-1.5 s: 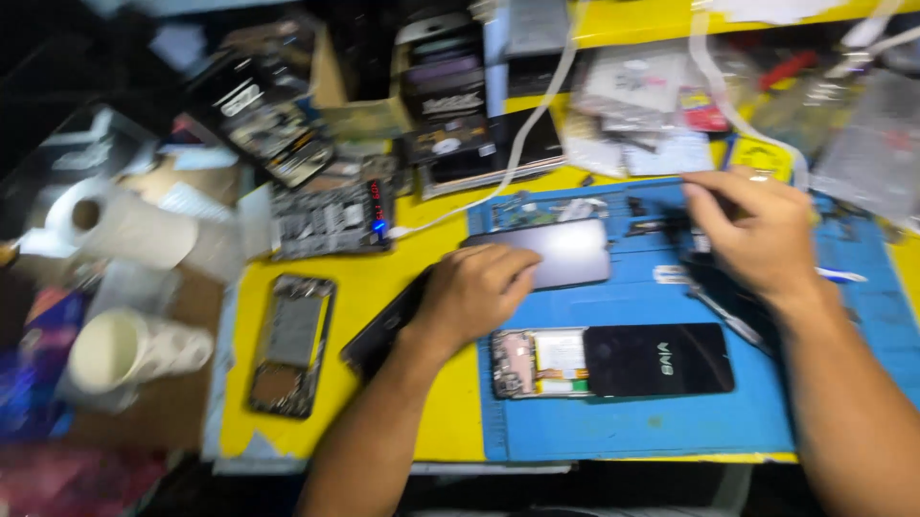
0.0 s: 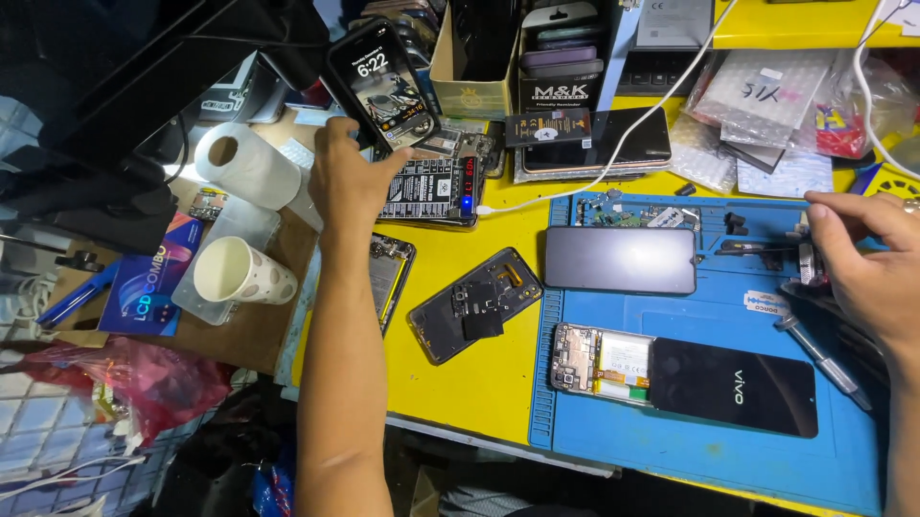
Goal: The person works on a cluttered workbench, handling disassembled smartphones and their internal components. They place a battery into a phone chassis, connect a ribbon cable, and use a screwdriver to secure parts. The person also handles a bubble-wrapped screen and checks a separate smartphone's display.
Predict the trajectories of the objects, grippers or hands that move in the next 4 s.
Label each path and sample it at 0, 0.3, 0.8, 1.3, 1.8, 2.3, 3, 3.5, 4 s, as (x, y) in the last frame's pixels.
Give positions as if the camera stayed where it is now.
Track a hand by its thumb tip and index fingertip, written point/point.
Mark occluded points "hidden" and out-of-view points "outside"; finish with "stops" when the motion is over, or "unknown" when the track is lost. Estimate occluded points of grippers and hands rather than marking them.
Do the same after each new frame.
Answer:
left hand: (405, 147)/(357, 128) (414, 145)/(363, 126) (392, 116)/(366, 125) (407, 145)/(368, 115) (404, 125)/(374, 118) (410, 131)/(376, 122) (413, 109)/(371, 115) (357, 88)/(364, 115) (332, 95)/(349, 98)

